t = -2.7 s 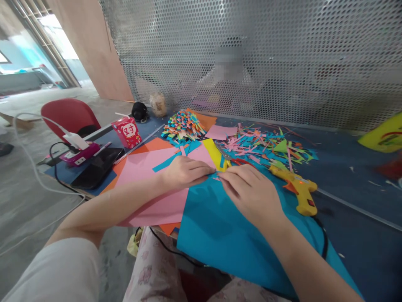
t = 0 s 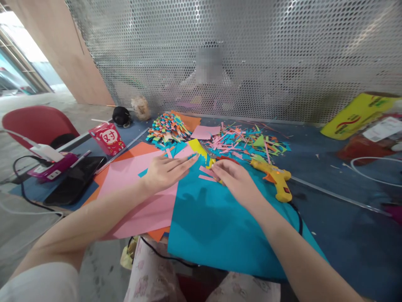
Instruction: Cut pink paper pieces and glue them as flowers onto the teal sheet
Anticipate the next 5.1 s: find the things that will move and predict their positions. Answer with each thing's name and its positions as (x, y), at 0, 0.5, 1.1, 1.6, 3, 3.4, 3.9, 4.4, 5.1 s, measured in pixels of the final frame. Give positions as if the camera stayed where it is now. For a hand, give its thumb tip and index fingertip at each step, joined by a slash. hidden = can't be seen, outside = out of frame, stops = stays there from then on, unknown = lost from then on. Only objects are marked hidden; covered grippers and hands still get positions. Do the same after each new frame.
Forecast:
yellow hot glue gun: (276, 176) (276, 176) (271, 168) (276, 167) (227, 149) stops
teal paper flower with pink center: (199, 160) (201, 166) (197, 161) (195, 161) (189, 159) stops
short pink paper strip: (206, 171) (208, 172) (211, 161) (209, 160) (200, 160) stops
left hand: (188, 169)/(198, 162) (193, 174)/(202, 162) (201, 165)/(189, 164) (199, 163)/(187, 162) (191, 159)/(181, 161) stops
right hand: (208, 166)/(210, 172) (204, 173)/(209, 174) (254, 163)/(272, 171) (262, 163)/(277, 173) (233, 161)/(235, 151) (235, 162)/(235, 151) (234, 162)/(234, 151) (232, 163)/(231, 151) (237, 162)/(235, 152)

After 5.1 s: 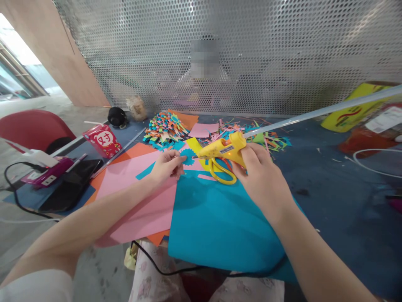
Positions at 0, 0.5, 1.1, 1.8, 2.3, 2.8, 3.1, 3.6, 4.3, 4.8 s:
yellow hot glue gun: (227, 148) (261, 138) (271, 153) (282, 170) stops
teal paper flower with pink center: (188, 157) (188, 152) (191, 156) (196, 163) (197, 165) (198, 167) (199, 169) (200, 169) (197, 173) (202, 175)
short pink paper strip: (199, 157) (202, 150) (205, 155) (211, 166) (209, 168) (209, 171) (210, 172) (210, 174) hidden hidden
left hand: (189, 157)/(179, 161) (189, 155)/(179, 160) (193, 158)/(183, 161) (198, 163)/(188, 164) (198, 166)/(192, 165) (200, 169)/(193, 167) (201, 170)/(193, 169) (202, 171)/(194, 170) (191, 176)/(192, 175) (193, 182)/(194, 188)
right hand: (236, 160)/(234, 150) (256, 155)/(264, 147) unknown

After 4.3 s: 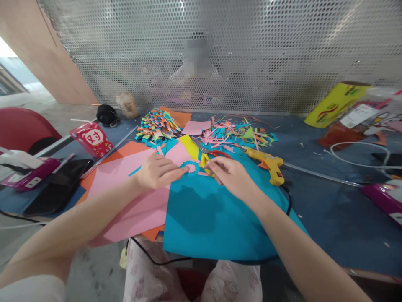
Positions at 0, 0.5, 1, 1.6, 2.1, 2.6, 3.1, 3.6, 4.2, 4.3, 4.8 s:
teal paper flower with pink center: (190, 169) (195, 170) (201, 165) (198, 169) (198, 169) (196, 172) (195, 173) (195, 173) (199, 173) stops
short pink paper strip: hidden hidden (196, 168) (193, 173) (193, 174) (190, 178) (188, 181) (187, 179) (188, 163) (188, 163) (191, 165)
left hand: (184, 172)/(185, 171) (186, 178)/(188, 183) (190, 164)/(194, 179) (194, 177)/(191, 185) (193, 178)/(187, 185) (192, 176)/(186, 180) (192, 179)/(186, 181) (191, 172)/(183, 179) (189, 169)/(196, 159) (190, 169)/(197, 160) (190, 169)/(194, 164)
right hand: (207, 162)/(207, 170) (195, 176)/(201, 181) (216, 167)/(211, 163) (210, 172)/(206, 169) (212, 172)/(207, 169) (209, 176)/(205, 172) (207, 179)/(202, 174) (209, 176)/(203, 174) (204, 172)/(209, 179) stops

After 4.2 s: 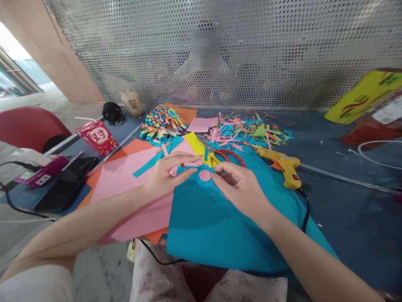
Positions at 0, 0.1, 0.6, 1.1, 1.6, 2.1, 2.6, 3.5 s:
short pink paper strip: (193, 164) (193, 164) (196, 166) (195, 167) (199, 171) (197, 174) (195, 175) (199, 169)
left hand: (194, 171)/(202, 159) (195, 171)/(203, 161) (195, 170)/(200, 165) (195, 171)/(199, 167) (195, 167)/(196, 176) (197, 179)/(190, 177) (197, 175)/(190, 180) (192, 163)/(188, 178)
right hand: (211, 175)/(216, 182) (211, 175)/(215, 181) (210, 175)/(213, 182) (211, 176)/(211, 182) (222, 175)/(212, 173) (219, 179)/(207, 175) (219, 179)/(208, 175) (214, 176)/(208, 176)

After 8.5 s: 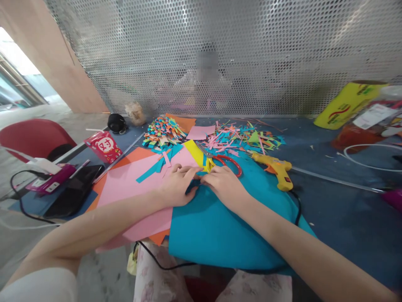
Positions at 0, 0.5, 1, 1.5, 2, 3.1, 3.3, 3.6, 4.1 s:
yellow hot glue gun: (277, 169) (277, 169) (277, 169) (277, 169) (277, 169) (275, 166) (278, 154) (283, 131) (246, 143)
short pink paper strip: hidden hidden hidden hidden (207, 164) (205, 158) (200, 160) (187, 149) (193, 155)
left hand: (194, 187)/(204, 171) (200, 185)/(212, 169) (209, 193)/(228, 204) (210, 192)/(227, 202) (209, 170)/(210, 163) (197, 160)/(197, 158) (197, 158)/(196, 155) (195, 156)/(194, 149) (198, 160)/(197, 153)
right hand: (203, 182)/(202, 184) (215, 169)/(210, 166) (216, 172)/(211, 172) (215, 172)/(209, 174) (212, 172)/(209, 162) (266, 164)/(280, 170) unknown

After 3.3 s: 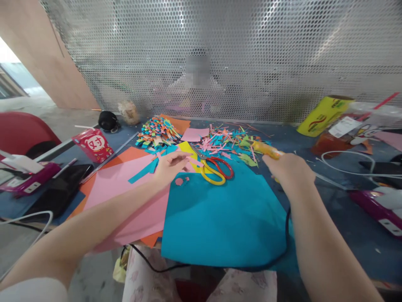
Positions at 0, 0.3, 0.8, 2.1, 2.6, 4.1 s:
yellow hot glue gun: (266, 158) (271, 136) (238, 147) (234, 148) (233, 149) (225, 156)
short pink paper strip: (194, 161) (182, 150) (187, 156) (190, 162) (189, 164) (188, 160)

